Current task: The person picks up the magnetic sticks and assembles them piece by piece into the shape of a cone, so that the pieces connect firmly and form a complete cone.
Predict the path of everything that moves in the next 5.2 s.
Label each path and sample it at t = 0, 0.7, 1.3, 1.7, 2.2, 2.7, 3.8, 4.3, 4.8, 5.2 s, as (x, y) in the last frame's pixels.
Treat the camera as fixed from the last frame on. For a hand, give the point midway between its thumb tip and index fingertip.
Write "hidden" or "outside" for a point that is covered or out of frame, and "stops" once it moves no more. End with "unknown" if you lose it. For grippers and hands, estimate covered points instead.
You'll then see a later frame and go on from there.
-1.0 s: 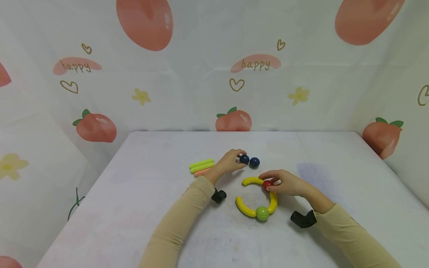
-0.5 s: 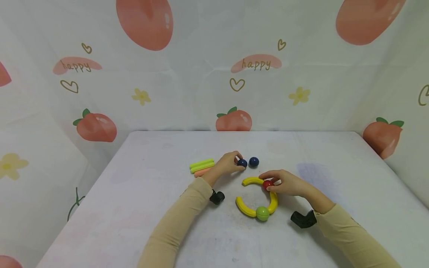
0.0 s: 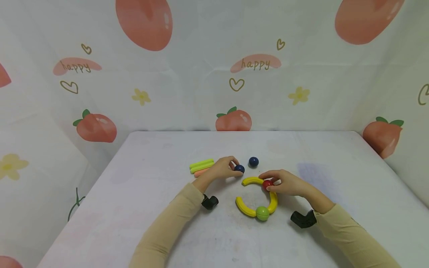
dark blue magnetic ball: (239, 170) (237, 182) (236, 188) (236, 191) (237, 192) (237, 192) (237, 192) (238, 192) (238, 189) (237, 184)
left hand: (239, 171) (236, 183) (235, 189) (235, 192) (235, 193) (235, 193) (236, 193) (237, 193) (236, 191) (236, 185)

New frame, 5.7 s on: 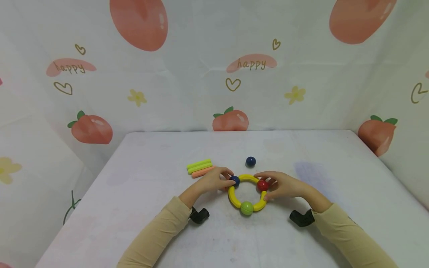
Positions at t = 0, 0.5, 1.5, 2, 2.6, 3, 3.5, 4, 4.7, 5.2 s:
orange magnetic stick: (202, 172) (202, 172) (202, 172) (205, 173) (207, 172) (213, 169) (220, 168) (226, 167) (232, 165) (233, 165)
left hand: (233, 181) (228, 174) (203, 166) (202, 175) (203, 173) (209, 172) (217, 171) (224, 170) (231, 168) (232, 168)

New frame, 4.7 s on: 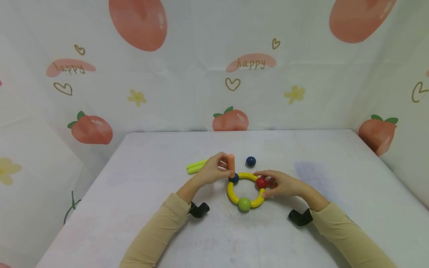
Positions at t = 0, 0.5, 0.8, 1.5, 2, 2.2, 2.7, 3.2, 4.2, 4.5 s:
dark blue magnetic ball: (233, 179) (233, 179) (233, 179) (233, 179) (233, 179) (234, 178) (242, 172) (246, 170) stops
orange magnetic stick: (231, 165) (232, 165) (233, 165) (235, 166) (235, 166) (235, 166) (243, 160) (247, 157) stops
left hand: (231, 168) (232, 168) (233, 169) (230, 169) (217, 166) (213, 166) (206, 164) (201, 164) (198, 173) (198, 172)

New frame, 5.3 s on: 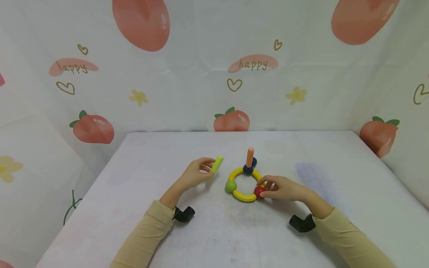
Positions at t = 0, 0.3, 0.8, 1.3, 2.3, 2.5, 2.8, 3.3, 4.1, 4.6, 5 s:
dark blue magnetic ball: (248, 170) (248, 170) (250, 170) (251, 172) (251, 172) (251, 172) (251, 172) (252, 174) (259, 176) stops
orange magnetic stick: (250, 157) (250, 157) (252, 159) (253, 160) (253, 160) (253, 160) (253, 160) (254, 161) (263, 163) stops
lime green magnetic stick: (216, 166) (220, 167) (227, 170) (227, 172) (228, 171) (228, 171) (228, 172) (228, 171) (233, 162) (234, 159) (234, 158)
left hand: (212, 169) (217, 170) (225, 174) (226, 174) (226, 174) (226, 174) (226, 174) (226, 174) (210, 164) (197, 162) (195, 167)

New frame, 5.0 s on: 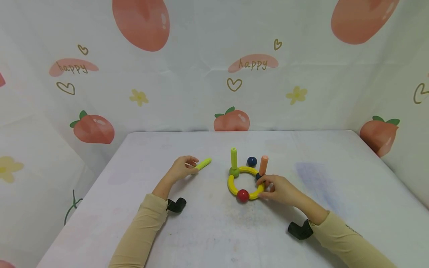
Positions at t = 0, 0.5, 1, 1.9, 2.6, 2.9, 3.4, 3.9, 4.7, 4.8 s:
yellow magnetic ring with red and green balls: (246, 184) (245, 185) (245, 184) (243, 183) (243, 183) (243, 183) (243, 183) (243, 183) (236, 179) (236, 179)
dark blue magnetic ball: (259, 177) (259, 179) (259, 179) (258, 179) (257, 179) (257, 179) (257, 179) (257, 179) (250, 179) (250, 179)
orange magnetic stick: (263, 165) (263, 167) (263, 167) (261, 167) (260, 167) (260, 167) (260, 167) (260, 167) (252, 167) (252, 167)
lime green magnetic stick: (202, 165) (202, 165) (211, 162) (225, 168) (233, 178) (235, 180) (236, 180) (236, 180) (225, 175) (224, 175)
left hand: (195, 167) (196, 169) (203, 167) (220, 176) (231, 185) (233, 186) (235, 187) (235, 191) (225, 189) (224, 189)
right hand: (256, 193) (257, 193) (257, 193) (254, 192) (253, 193) (253, 193) (253, 193) (253, 193) (246, 195) (245, 196)

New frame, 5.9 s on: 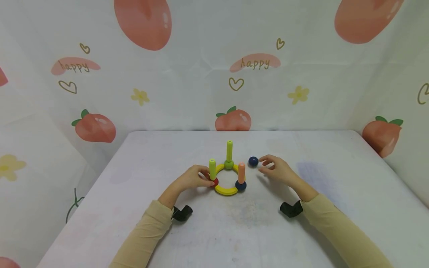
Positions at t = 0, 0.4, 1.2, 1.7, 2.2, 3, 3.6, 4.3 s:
yellow magnetic ring with red and green balls: (227, 179) (227, 179) (227, 180) (228, 180) (234, 181) (242, 182) stops
dark blue magnetic ball: (241, 185) (241, 185) (241, 185) (241, 186) (247, 187) (255, 190) stops
dark blue magnetic ball: (253, 161) (253, 161) (253, 162) (257, 159) (257, 154) (253, 142) (248, 139) (247, 141)
orange magnetic stick: (241, 173) (241, 173) (241, 173) (242, 173) (248, 175) (257, 176) stops
lime green magnetic stick: (229, 150) (229, 150) (229, 150) (230, 150) (236, 152) (244, 153) stops
lime green magnetic stick: (212, 170) (213, 170) (213, 169) (215, 169) (222, 170) (231, 172) stops
left hand: (211, 182) (212, 182) (212, 182) (212, 181) (218, 182) (226, 184) stops
right hand: (258, 166) (254, 161) (251, 161) (254, 158) (254, 153) (252, 141) (247, 138) (245, 140)

